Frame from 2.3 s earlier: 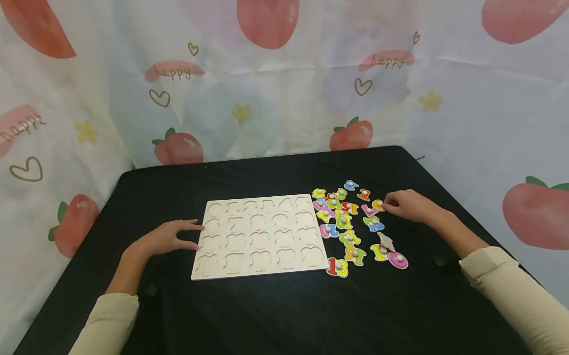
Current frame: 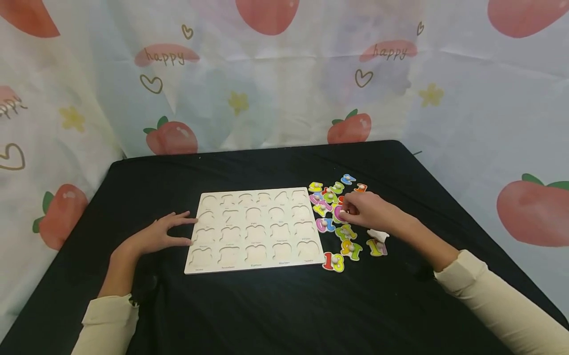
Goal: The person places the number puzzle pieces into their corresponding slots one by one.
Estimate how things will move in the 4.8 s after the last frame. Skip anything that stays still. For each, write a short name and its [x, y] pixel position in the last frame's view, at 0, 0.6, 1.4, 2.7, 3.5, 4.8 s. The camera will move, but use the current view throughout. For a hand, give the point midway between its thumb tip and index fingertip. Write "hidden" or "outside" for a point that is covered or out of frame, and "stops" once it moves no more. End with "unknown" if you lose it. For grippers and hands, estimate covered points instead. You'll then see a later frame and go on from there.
pink number 0 piece: [340, 213] [307, 207] [262, 203] [208, 203] stops
right hand: [352, 216] [318, 209] [273, 203] [221, 201] [241, 198] [358, 180]

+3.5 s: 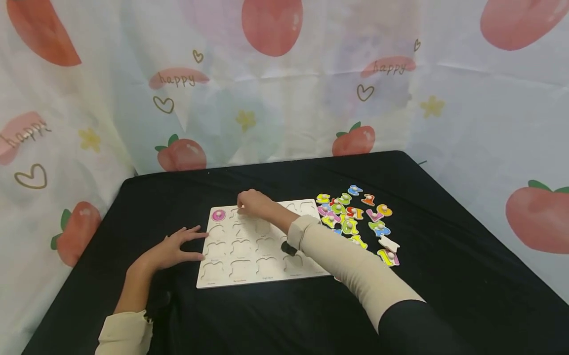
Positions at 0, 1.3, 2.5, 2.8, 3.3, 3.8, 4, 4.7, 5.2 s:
orange number 1 piece: [369, 199] [369, 199] [336, 198] [320, 199] [293, 205] [269, 213] [260, 214] [245, 213] [235, 213]
right hand: [250, 210] [365, 190] [346, 196] [329, 197] [301, 203] [277, 210] [268, 211] [253, 210] [243, 211]

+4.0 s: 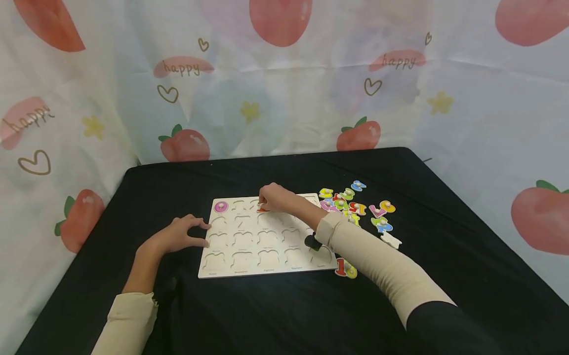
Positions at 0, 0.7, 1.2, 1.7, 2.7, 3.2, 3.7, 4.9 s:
orange number 1 piece: [263, 208] [248, 207] [238, 207] stops
blue number 2 piece: [358, 185] [358, 185] [358, 185] [358, 185] [356, 186] [355, 186] [346, 181] [277, 204]
right hand: [271, 205] [256, 204] [246, 205] [251, 201] [359, 181] [365, 186] [355, 182] [285, 204]

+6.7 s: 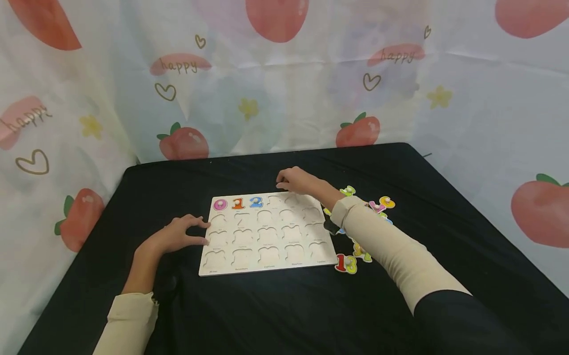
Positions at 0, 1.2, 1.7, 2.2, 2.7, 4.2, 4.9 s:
green number 3 piece: [349, 191] [347, 191] [348, 185] [325, 186] [300, 200] [275, 200] [273, 201]
right hand: [287, 186] [359, 192] [361, 184] [337, 187] [310, 199] [282, 199] [285, 199]

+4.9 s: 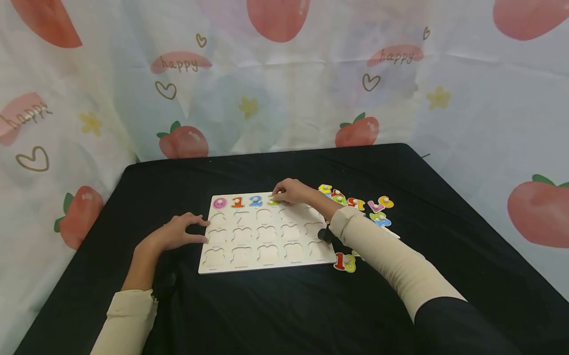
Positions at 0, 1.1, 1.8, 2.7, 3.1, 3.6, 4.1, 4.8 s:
red number 4 piece: [336, 193] [336, 193] [336, 193] [323, 189] [304, 193] [291, 197] stops
right hand: [284, 198] [335, 189] [343, 194] [333, 188] [313, 192] [299, 196] [297, 197] [303, 197]

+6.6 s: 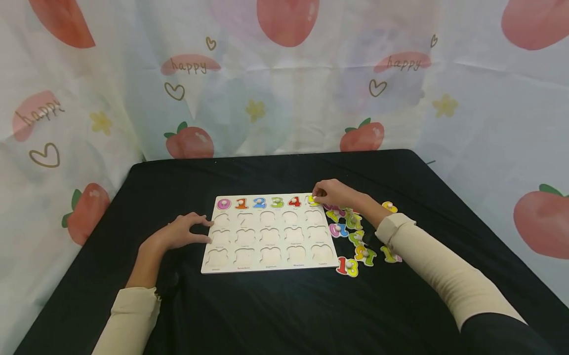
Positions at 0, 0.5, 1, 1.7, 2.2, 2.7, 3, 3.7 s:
green number 6 piece: [345, 206] [345, 206] [345, 206] [345, 206] [339, 192] [309, 200] [284, 208] [240, 216]
right hand: [324, 199] [320, 200] [340, 191] [357, 207] [351, 192] [320, 199] [294, 208] [252, 213]

